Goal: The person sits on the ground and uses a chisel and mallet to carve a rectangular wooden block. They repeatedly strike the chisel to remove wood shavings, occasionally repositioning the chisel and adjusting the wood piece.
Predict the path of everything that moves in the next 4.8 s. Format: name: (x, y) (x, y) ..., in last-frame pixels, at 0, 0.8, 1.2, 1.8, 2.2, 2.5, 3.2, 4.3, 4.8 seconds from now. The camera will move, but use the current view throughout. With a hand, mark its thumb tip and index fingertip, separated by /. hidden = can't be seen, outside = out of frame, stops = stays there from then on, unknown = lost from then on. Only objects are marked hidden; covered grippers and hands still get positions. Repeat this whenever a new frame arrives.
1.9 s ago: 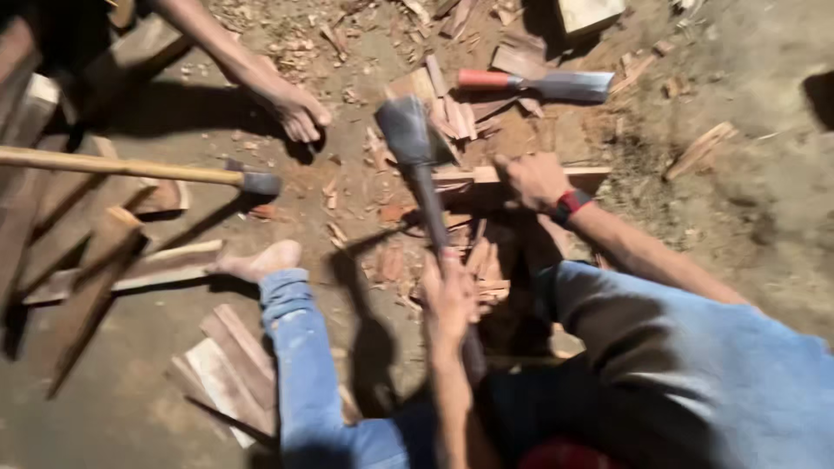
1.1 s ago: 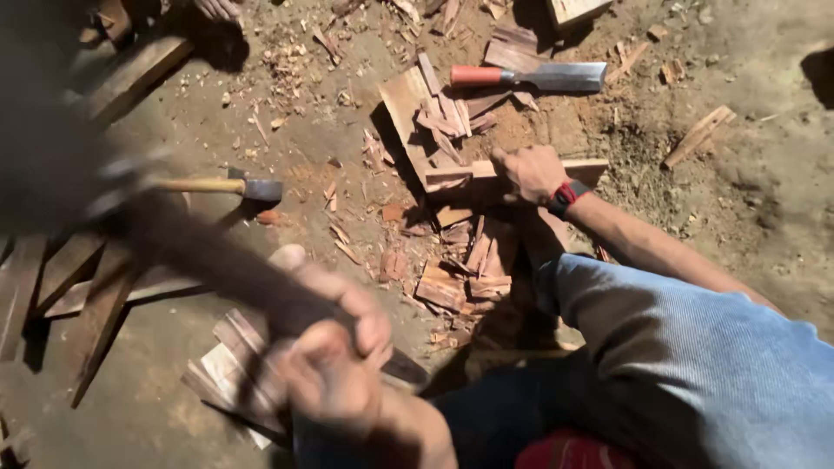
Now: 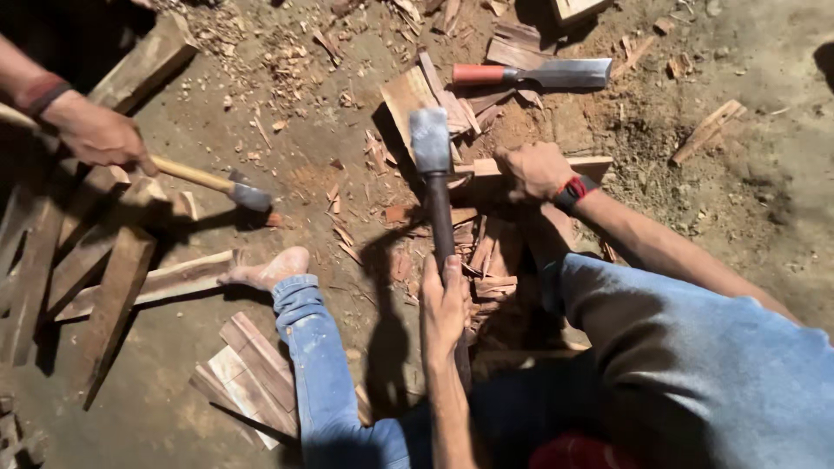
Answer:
axe with dark handle: (439, 208) (245, 195) (376, 189) (449, 210) (450, 205) (397, 188) (214, 174) (272, 167) (365, 206)
left hand: (453, 257)/(458, 263) (368, 321)/(386, 297) (413, 261)/(429, 264) (458, 257)/(464, 265) (458, 244)/(464, 256) (423, 269)/(433, 272) (382, 352)/(387, 306) (342, 288)/(380, 282) (394, 263)/(408, 264)

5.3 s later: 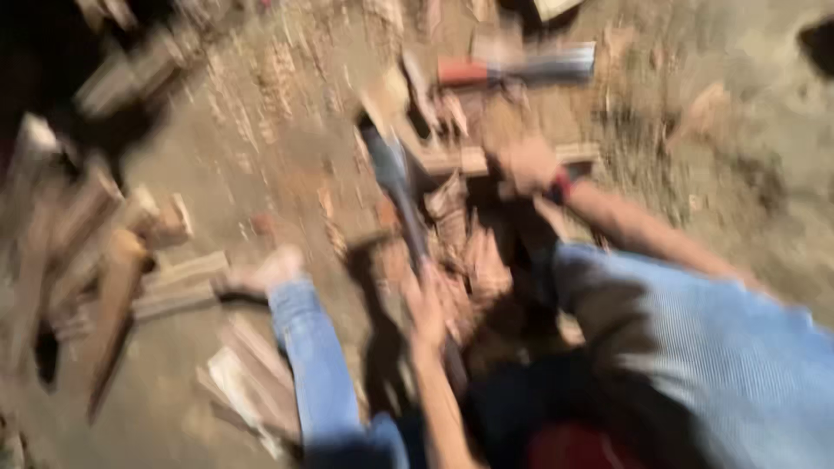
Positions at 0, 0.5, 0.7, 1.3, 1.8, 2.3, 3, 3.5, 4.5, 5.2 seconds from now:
axe with dark handle: (410, 221) (436, 219) (436, 236) (415, 245) (419, 241) (427, 234) (426, 235) (432, 233) (440, 234) (409, 243)
left hand: (432, 261)/(447, 279) (443, 255)/(452, 267) (445, 277)/(452, 290) (431, 282)/(445, 291) (434, 279)/(448, 292) (447, 275)/(457, 287) (448, 277)/(463, 287) (450, 275)/(459, 283) (457, 275)/(464, 283) (429, 279)/(442, 280)
right hand: (500, 183)/(493, 138) (491, 185)/(487, 138) (485, 185)/(460, 131) (433, 125)/(456, 118) (437, 122)/(467, 117) (461, 160)/(451, 147) (457, 108)/(477, 124) (511, 102)/(499, 106) (478, 165)/(450, 160) (487, 160)/(489, 142)

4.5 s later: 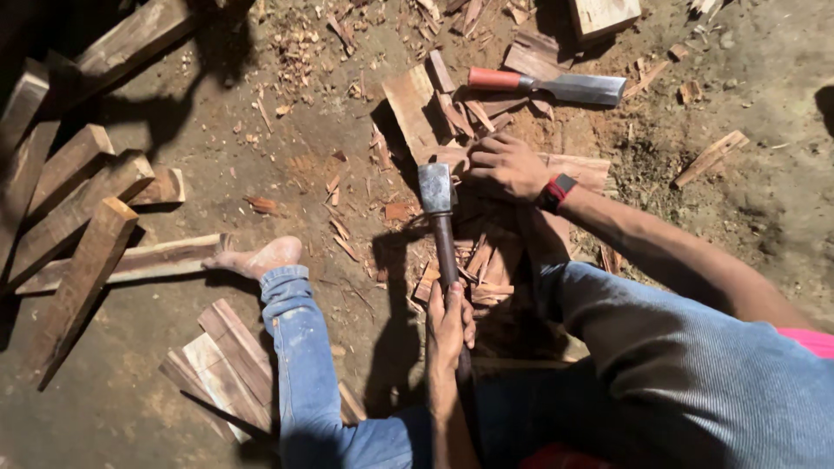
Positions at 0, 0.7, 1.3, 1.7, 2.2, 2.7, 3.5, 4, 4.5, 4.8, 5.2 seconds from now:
axe with dark handle: (443, 241) (411, 246) (425, 239) (436, 232) (457, 206) (456, 210) (402, 188) (387, 196) (401, 185) (466, 208) (418, 183)
notched rectangular wooden block: (521, 173) (522, 172) (521, 168) (527, 176) (530, 180) stops
left hand: (455, 284)/(460, 292) (427, 284)/(439, 287) (442, 280)/(450, 287) (451, 274)/(457, 282) (468, 247)/(472, 250) (467, 249)/(476, 256) (425, 264)/(438, 262) (419, 267)/(432, 267) (427, 262)/(437, 263) (471, 246)/(478, 253) (447, 256)/(451, 267)
right hand: (490, 178)/(463, 169) (499, 175)/(502, 158) (501, 163)/(508, 125) (511, 172)/(508, 141) (521, 171)/(505, 150) (524, 178)/(507, 153) (526, 179)/(512, 151) (525, 178)/(512, 153) (529, 177)/(519, 158) stops

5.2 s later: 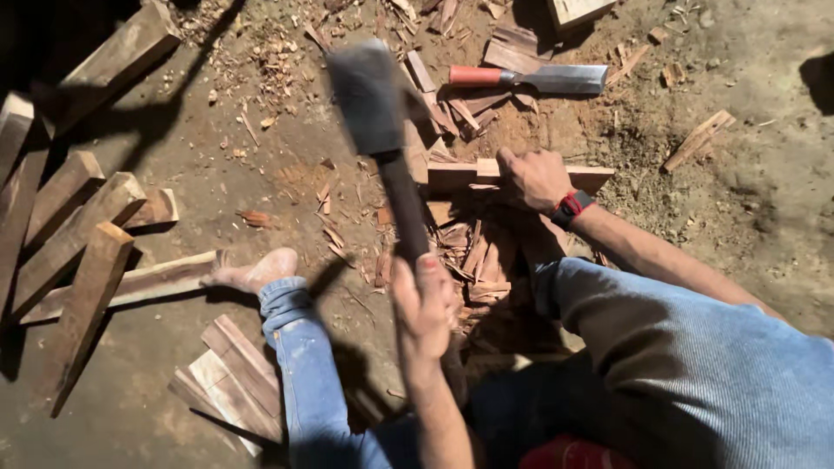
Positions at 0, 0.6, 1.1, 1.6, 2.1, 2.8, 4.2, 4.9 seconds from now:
axe with dark handle: (397, 189) (400, 218) (416, 240) (475, 222) (476, 215) (430, 235) (433, 199) (413, 179)
left hand: (432, 260)/(438, 271) (423, 270)/(430, 275) (431, 283)/(438, 290) (478, 352)/(467, 337) (468, 408)/(455, 396) (447, 308)/(437, 286) (441, 250)/(447, 256) (438, 240)/(445, 247)
right hand: (514, 173)/(503, 154) (513, 147)/(485, 144) (486, 181)/(491, 179) (454, 220)/(463, 220) (459, 201)/(465, 204) (420, 244)/(439, 223) (513, 165)/(499, 144) (512, 188)/(503, 148)

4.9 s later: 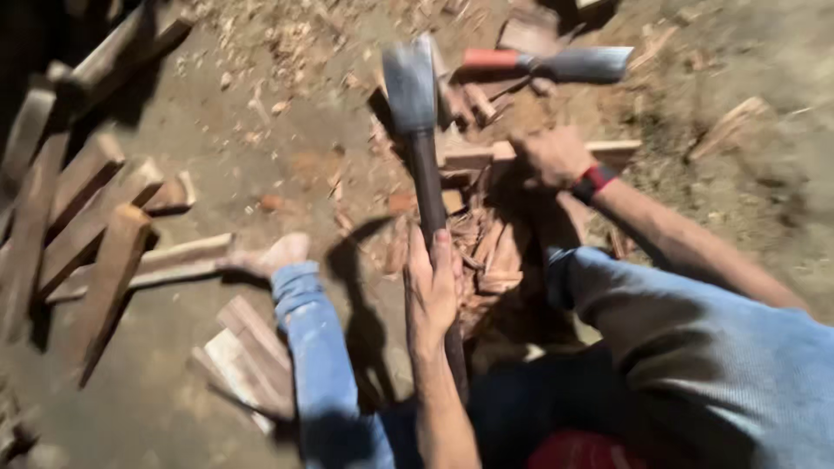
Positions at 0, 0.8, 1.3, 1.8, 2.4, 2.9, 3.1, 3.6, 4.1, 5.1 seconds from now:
axe with dark handle: (425, 172) (318, 145) (280, 132) (318, 152) (354, 157) (450, 193) (391, 159) (369, 154) (446, 143) (447, 200)
left hand: (449, 234)/(456, 242) (398, 284)/(409, 254) (376, 282)/(395, 264) (382, 274)/(393, 254) (394, 263)/(408, 258) (467, 249)/(473, 261) (422, 263)/(434, 252) (411, 262)/(422, 254) (455, 254)/(457, 254) (471, 236)/(478, 240)

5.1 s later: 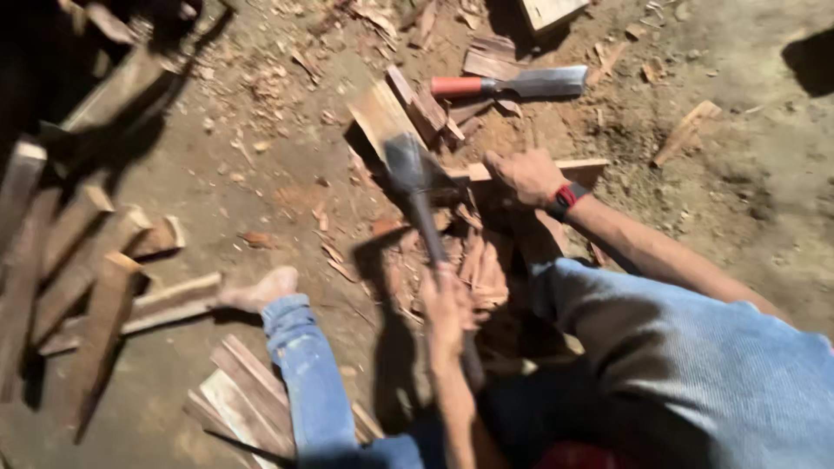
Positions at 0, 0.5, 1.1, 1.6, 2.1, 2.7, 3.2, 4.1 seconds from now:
axe with dark handle: (425, 224) (457, 228) (431, 237) (422, 210) (402, 206) (431, 212) (404, 205) (396, 208)
left hand: (452, 257)/(460, 260) (466, 266)/(471, 270) (444, 265)/(449, 274) (439, 266)/(443, 269) (433, 272)/(433, 275) (454, 268)/(455, 270) (437, 276)/(446, 284) (426, 281)/(435, 287)

